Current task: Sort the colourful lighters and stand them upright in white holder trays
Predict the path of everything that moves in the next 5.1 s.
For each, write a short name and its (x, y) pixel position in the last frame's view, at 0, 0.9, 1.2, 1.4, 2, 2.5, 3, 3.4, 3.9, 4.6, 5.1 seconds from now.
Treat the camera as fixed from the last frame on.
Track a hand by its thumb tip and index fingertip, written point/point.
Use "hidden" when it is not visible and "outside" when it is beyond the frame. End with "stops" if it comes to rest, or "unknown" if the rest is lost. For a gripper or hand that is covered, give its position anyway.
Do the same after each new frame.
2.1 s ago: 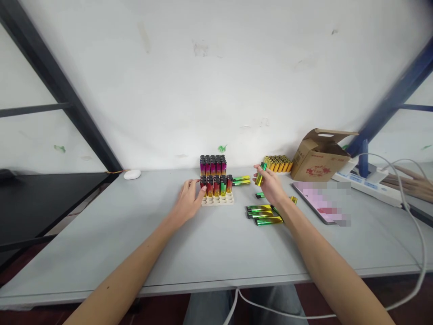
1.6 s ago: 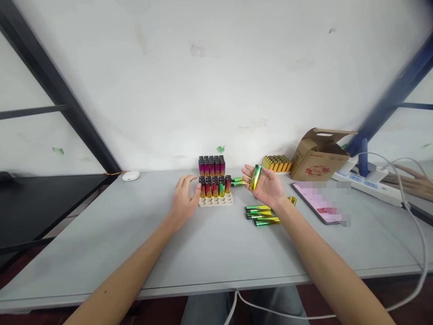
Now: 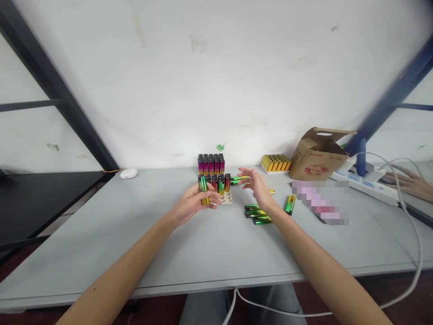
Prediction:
green and gold lighter: (204, 190) (203, 196) (204, 197) (205, 198) (211, 201) (219, 197) (219, 196) (231, 183) (227, 186) stops
left hand: (212, 193)/(213, 190) (204, 189)/(206, 194) (205, 188)/(206, 195) (206, 189)/(208, 196) (211, 189)/(217, 202) (223, 199)/(227, 201) (223, 201)/(228, 200) (221, 200)/(220, 202) (218, 197)/(217, 199) (202, 189)/(206, 188) (221, 201)/(221, 194)
right hand: (252, 168)/(239, 171) (249, 169)/(235, 175) (250, 168)/(235, 175) (249, 169)/(235, 175) (249, 168)/(235, 176) (236, 179)/(231, 180) (220, 195)/(223, 195) (234, 180)/(236, 178) (232, 184)/(231, 182) (243, 190)/(242, 188) (234, 183)/(236, 178)

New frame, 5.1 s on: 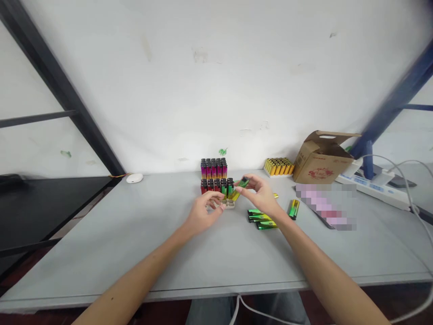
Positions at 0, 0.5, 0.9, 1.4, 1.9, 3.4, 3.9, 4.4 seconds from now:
green and gold lighter: (238, 190) (216, 198) (210, 198) (210, 202) (210, 202) (204, 195) stops
left hand: (224, 205)/(225, 198) (224, 201)/(224, 206) (206, 185)/(216, 200) (208, 191)/(211, 204) (209, 193)/(211, 204) (209, 195)/(206, 192) (208, 198)/(204, 192) (207, 200)/(200, 178)
right hand: (237, 188)/(239, 182) (240, 183)/(227, 188) (249, 177)/(237, 183) (250, 176)/(239, 182) (251, 176)/(240, 181) (252, 175)/(244, 180) (254, 174)/(247, 178) (247, 188)/(239, 179)

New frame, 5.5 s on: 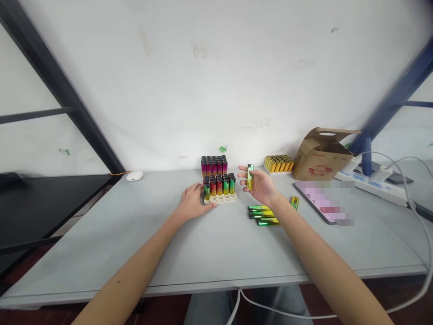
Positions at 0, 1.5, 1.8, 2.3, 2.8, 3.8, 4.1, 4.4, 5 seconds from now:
green and gold lighter: (250, 178) (213, 187) (208, 193) (211, 200) (211, 200) (207, 191) (216, 193) (218, 194) (219, 193)
left hand: (216, 204)/(209, 187) (220, 192)/(221, 191) (205, 181)/(214, 193) (212, 191)/(214, 200) (211, 189)/(214, 199) (204, 183)/(216, 183) (219, 192)/(224, 192) (222, 196)/(229, 193) (223, 200)/(224, 203)
right hand: (249, 173)/(242, 170) (252, 168)/(236, 176) (257, 166)/(240, 176) (257, 167)/(240, 177) (255, 167)/(240, 177) (249, 170)/(238, 177) (242, 175)/(234, 179) (227, 190)/(224, 187) (223, 192)/(223, 186)

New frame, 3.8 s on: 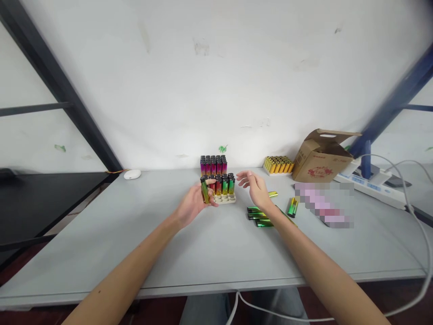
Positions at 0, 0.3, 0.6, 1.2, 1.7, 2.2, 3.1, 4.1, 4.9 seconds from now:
green and gold lighter: (205, 190) (214, 193) (217, 194) (217, 193) (221, 187) (214, 193) (211, 188) stops
green and gold lighter: (272, 195) (272, 195) (272, 195) (272, 195) (272, 195) (272, 195) (263, 196) (250, 194) (257, 171)
left hand: (202, 182)/(215, 183) (218, 192)/(223, 192) (221, 197)/(228, 193) (221, 200)/(222, 203) (205, 188)/(199, 180) (208, 201)/(202, 182) (210, 202)/(207, 181) (208, 200)/(205, 182) (207, 199)/(203, 183)
right hand: (248, 170)/(237, 177) (241, 175)/(233, 180) (225, 191)/(223, 187) (222, 192)/(221, 186) (226, 187)/(227, 182) (220, 192)/(216, 188) (259, 181)/(259, 187) (247, 196)/(245, 192) (259, 171)/(263, 170)

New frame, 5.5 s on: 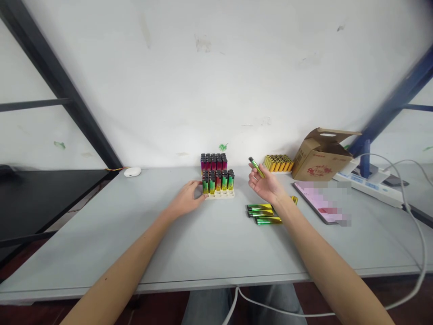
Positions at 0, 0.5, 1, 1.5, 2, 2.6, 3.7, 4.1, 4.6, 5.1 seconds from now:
green and gold lighter: (256, 167) (257, 177) (254, 176) (255, 177) (254, 180) (248, 183) (251, 181) (245, 180) (230, 187) (222, 187)
right hand: (258, 163)/(252, 165) (254, 166)/(250, 166) (249, 168)/(246, 166) (257, 164)/(252, 176) (253, 169)/(253, 181) (247, 174)/(247, 184) (267, 166)/(249, 173) (242, 176)/(241, 177) (230, 185)/(228, 177) (222, 189)/(220, 183)

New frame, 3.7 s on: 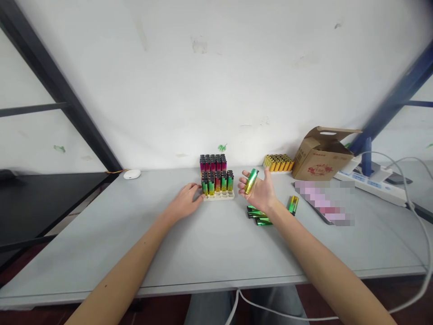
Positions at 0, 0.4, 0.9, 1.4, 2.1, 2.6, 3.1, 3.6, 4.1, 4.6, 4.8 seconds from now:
green and gold lighter: (251, 181) (245, 181) (230, 188) (222, 188) (219, 187) stops
green and gold lighter: (254, 208) (254, 208) (254, 208) (254, 208) (254, 208) (254, 208) (254, 208) (253, 202) (252, 180) (248, 180) (231, 191)
left hand: (203, 194)/(203, 189) (204, 195)/(203, 189) (206, 196)/(204, 189) (206, 196)/(205, 191) (206, 196)/(205, 190) (206, 196)/(205, 190) (208, 197)/(204, 190) (207, 198)/(204, 190) (206, 197)/(204, 189) (209, 191)/(213, 194) (231, 206)/(231, 197)
right hand: (266, 166)/(248, 173) (241, 176)/(241, 178) (229, 186)/(227, 178) (222, 190)/(220, 184) (222, 188)/(221, 182) (224, 187)/(223, 177) (238, 182)/(231, 179) (249, 204)/(250, 201) (253, 170)/(249, 175) (246, 171)/(235, 170) (231, 186)/(221, 183)

